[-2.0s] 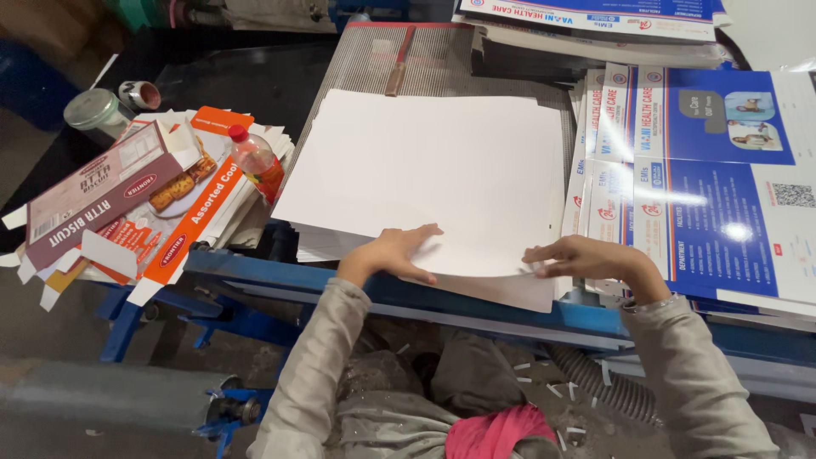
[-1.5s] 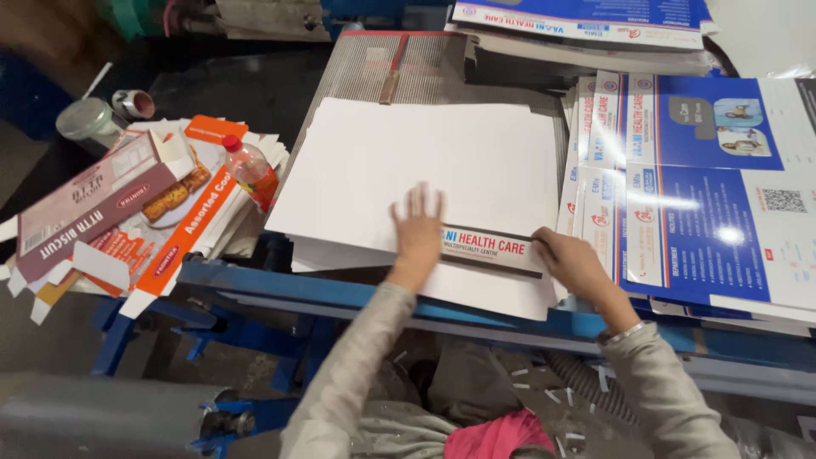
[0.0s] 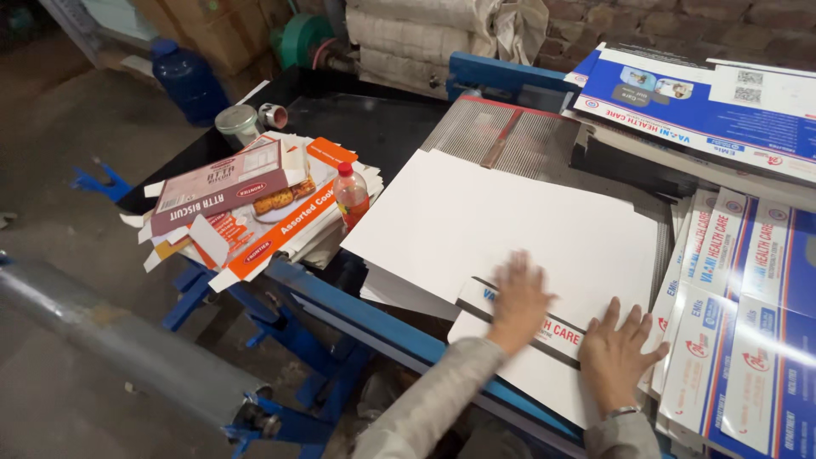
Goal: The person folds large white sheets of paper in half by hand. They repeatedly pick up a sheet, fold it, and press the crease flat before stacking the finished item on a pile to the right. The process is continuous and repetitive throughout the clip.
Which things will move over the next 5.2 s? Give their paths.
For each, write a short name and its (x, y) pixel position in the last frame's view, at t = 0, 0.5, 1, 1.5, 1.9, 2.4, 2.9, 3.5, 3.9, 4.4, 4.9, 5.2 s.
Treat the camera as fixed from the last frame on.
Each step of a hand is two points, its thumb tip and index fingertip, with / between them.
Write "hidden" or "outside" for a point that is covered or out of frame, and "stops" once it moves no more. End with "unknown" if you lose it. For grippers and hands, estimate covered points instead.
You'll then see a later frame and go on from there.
white folder sheet with blue printed side: (510, 249) (500, 246) (521, 244) (546, 242) (541, 238) (541, 239) (543, 242) (543, 237) (542, 234) (545, 230) (549, 232) (552, 234)
left hand: (558, 297)/(543, 267) (486, 263)/(464, 243) (479, 284)/(482, 262) (474, 313)/(484, 297) (473, 327)/(469, 308) (478, 335)/(457, 287) (480, 350)/(476, 312) (483, 329)/(487, 318) (481, 331)/(488, 321) (480, 328)/(487, 321) (486, 326)/(493, 314) (512, 333)/(518, 323)
right hand: (595, 322)/(618, 301) (597, 320)/(618, 302) (615, 374)/(612, 369) (497, 324)/(492, 323) (481, 320)/(488, 311) (493, 323)/(495, 315) (500, 325)/(502, 323) (486, 322)/(483, 316) (487, 325)/(485, 322) (492, 324)/(487, 317) (529, 342)/(538, 330) outside/(637, 442)

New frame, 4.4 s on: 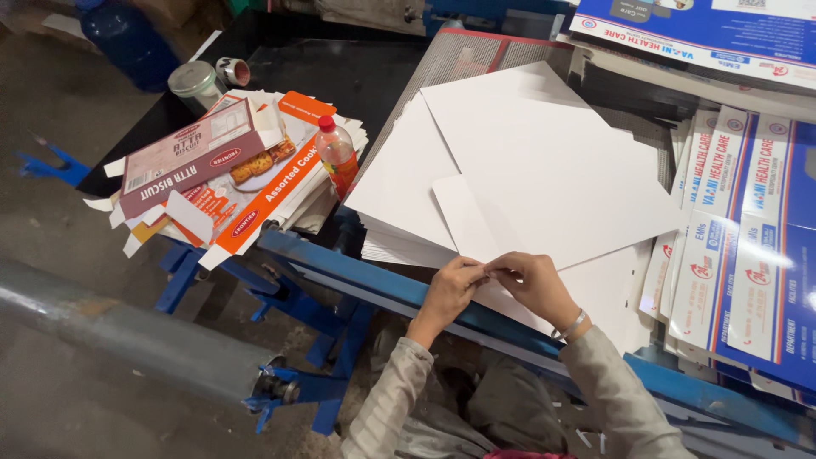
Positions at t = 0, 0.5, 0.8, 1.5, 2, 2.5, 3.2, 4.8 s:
white folder sheet with blue printed side: (542, 172) (548, 175) (557, 177) (512, 183) (489, 173) (488, 174) (493, 176) (651, 233)
left hand: (482, 280)/(488, 271) (488, 277)/(494, 264) (515, 281)/(521, 270) (507, 240)/(492, 215) (510, 223)/(512, 197) (507, 229)/(510, 204) (505, 200)/(492, 177) (432, 201)/(398, 154)
right hand: (493, 275)/(488, 268) (532, 287)/(541, 274) (641, 390)/(641, 369) (602, 285)/(606, 282) (560, 234)/(567, 213) (542, 221)/(558, 189) (598, 201)/(609, 187) outside

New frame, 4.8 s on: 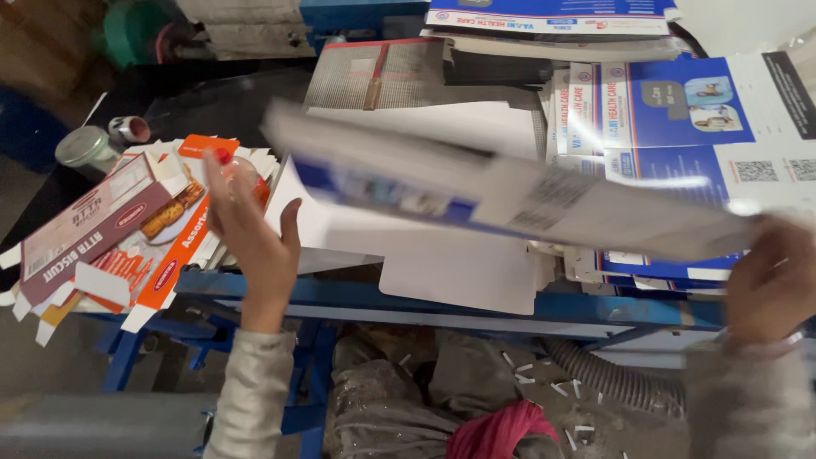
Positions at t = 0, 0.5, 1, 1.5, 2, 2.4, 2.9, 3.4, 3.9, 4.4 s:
white folder sheet with blue printed side: (510, 189) (601, 181) (683, 174) stops
white folder sheet with blue printed side: (427, 236) (427, 236) (427, 236) (407, 195) (393, 188) (390, 188) (405, 182) (404, 186) (442, 168) (429, 163)
left hand: (317, 205)/(272, 169) (404, 315)/(388, 251) (421, 322)/(419, 252) (421, 317)/(427, 247) (419, 228)/(400, 205) (487, 232)/(472, 208) (414, 206)/(397, 189) (393, 211)/(385, 208) (371, 193)/(363, 190) (421, 287)/(419, 271)

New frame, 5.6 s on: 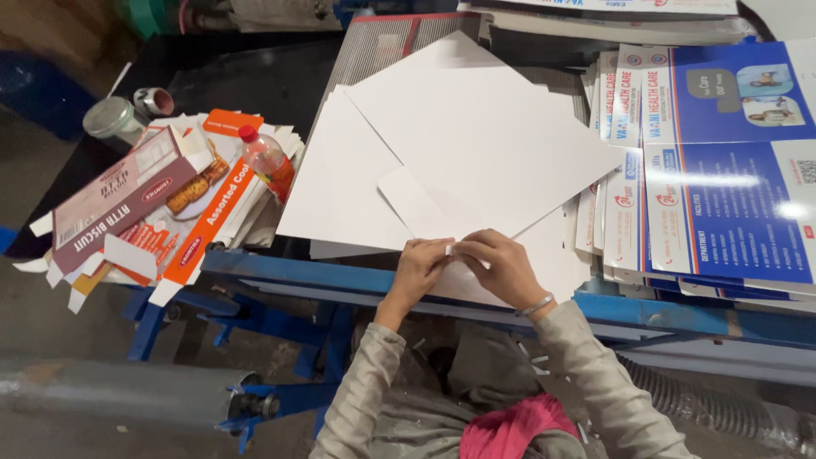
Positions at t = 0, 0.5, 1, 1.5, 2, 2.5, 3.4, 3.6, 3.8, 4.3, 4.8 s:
white folder sheet with blue printed side: (474, 147) (476, 141) (477, 140) (477, 141) (476, 145) (465, 159) (422, 157) (421, 162) (418, 167) (428, 153) (427, 151)
left hand: (453, 259)/(456, 248) (456, 263)/(458, 253) (456, 262)/(455, 255) (449, 261)/(451, 256) (465, 259)/(470, 243) (475, 263)/(472, 244) (443, 218)/(436, 188) (438, 231)/(436, 198) (442, 222)/(439, 197) (507, 205)/(503, 169) (458, 182)/(449, 156)
right hand: (464, 255)/(459, 247) (453, 259)/(457, 258) (459, 255)/(456, 251) (449, 260)/(457, 254) (563, 318)/(562, 307) (516, 267)/(516, 262) (445, 223)/(446, 197) (417, 210)/(429, 176) (485, 196)/(506, 162) (506, 182)/(524, 153) (483, 193)/(510, 159)

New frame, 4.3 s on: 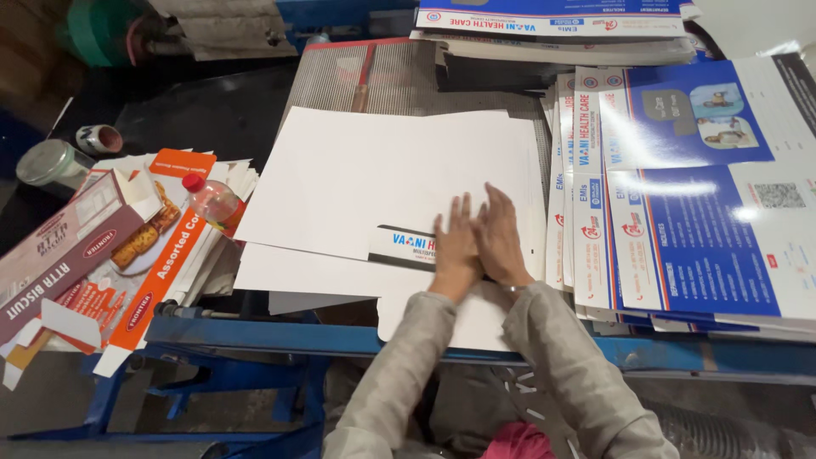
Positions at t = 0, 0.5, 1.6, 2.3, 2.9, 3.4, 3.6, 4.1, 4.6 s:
white folder sheet with blue printed side: (389, 191) (389, 187) (344, 189) (392, 228) (576, 214) (797, 197) (751, 203) stops
white folder sheet with blue printed side: hidden hidden hidden hidden (398, 228) (398, 228) (398, 228) (395, 221) (393, 210)
left hand: (478, 238)/(471, 200) (425, 217)/(413, 190) (384, 221)/(363, 200) (346, 268)/(325, 259) (424, 366)/(404, 281) (421, 357)/(416, 288) (410, 361)/(417, 286) (411, 358)/(421, 276) (424, 254)/(407, 227)
right hand: (473, 218)/(490, 184) (452, 229)/(477, 191) (432, 280)/(436, 236) (405, 343)/(419, 325) unknown

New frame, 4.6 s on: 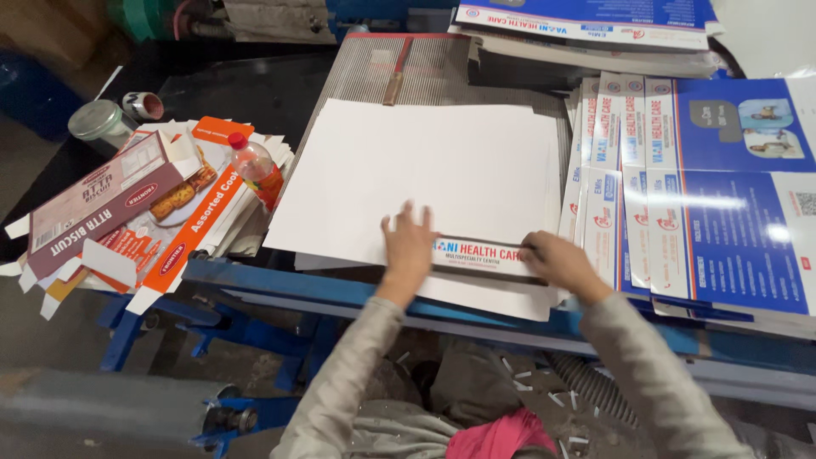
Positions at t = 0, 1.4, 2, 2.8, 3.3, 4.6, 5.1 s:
white folder sheet with blue printed side: (414, 189) (422, 192) (454, 168) (453, 165) stops
left hand: (439, 233)/(425, 206) (418, 218)/(424, 219) (412, 248)/(399, 229) (424, 299)/(404, 244) (431, 277)/(437, 260) (429, 275)/(430, 267) (430, 272)/(430, 262)
right hand: (521, 252)/(526, 248) (555, 276)/(566, 271) (448, 287)/(432, 284) (444, 280)/(439, 264) (440, 271)/(437, 260) (429, 270)/(425, 265) (444, 265)/(451, 248)

